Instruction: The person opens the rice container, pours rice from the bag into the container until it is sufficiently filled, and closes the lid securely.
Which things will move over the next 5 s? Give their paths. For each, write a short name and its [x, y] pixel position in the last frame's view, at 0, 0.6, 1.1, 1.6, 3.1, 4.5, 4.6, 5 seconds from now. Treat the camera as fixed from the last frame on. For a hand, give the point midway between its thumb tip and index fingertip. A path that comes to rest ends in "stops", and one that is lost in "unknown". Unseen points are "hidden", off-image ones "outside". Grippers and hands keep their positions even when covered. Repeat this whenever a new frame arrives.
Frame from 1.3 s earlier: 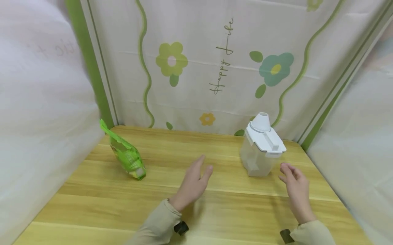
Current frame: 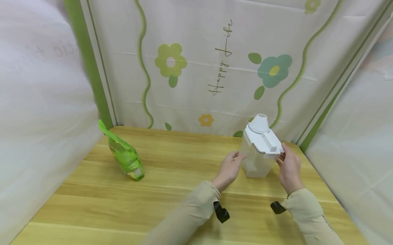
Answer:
clear rice container with white lid: [260, 148] [261, 148] [260, 149] [260, 149] [256, 154] [238, 162] [236, 162] [228, 164]
left hand: [243, 152] [264, 154] [263, 151] [262, 151] [252, 160] [230, 168] [227, 168] [218, 172]
right hand: [282, 144] [281, 148] [281, 148] [281, 149] [274, 157] [252, 167] [250, 168] [241, 171]

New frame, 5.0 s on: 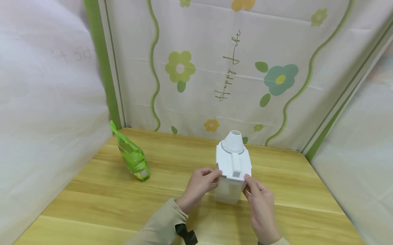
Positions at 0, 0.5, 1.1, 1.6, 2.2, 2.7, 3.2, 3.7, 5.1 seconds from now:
clear rice container with white lid: [232, 168] [224, 170] [220, 169] [221, 169] [217, 171] [216, 171] stops
left hand: [222, 175] [213, 176] [209, 177] [210, 176] [206, 178] [203, 178] [195, 163] [202, 156] [201, 162]
right hand: [245, 176] [235, 179] [233, 179] [233, 178] [230, 180] [231, 182] [236, 171] [228, 169] [230, 171]

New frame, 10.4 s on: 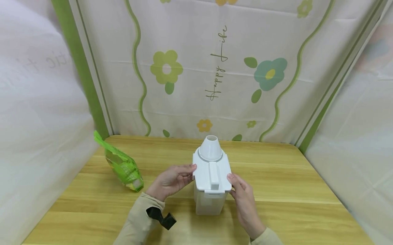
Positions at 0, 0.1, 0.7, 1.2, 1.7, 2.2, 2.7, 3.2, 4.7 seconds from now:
left hand: [196, 169] [196, 169] [196, 169] [197, 170] [197, 170] [197, 169] [198, 169] [193, 164] [208, 188]

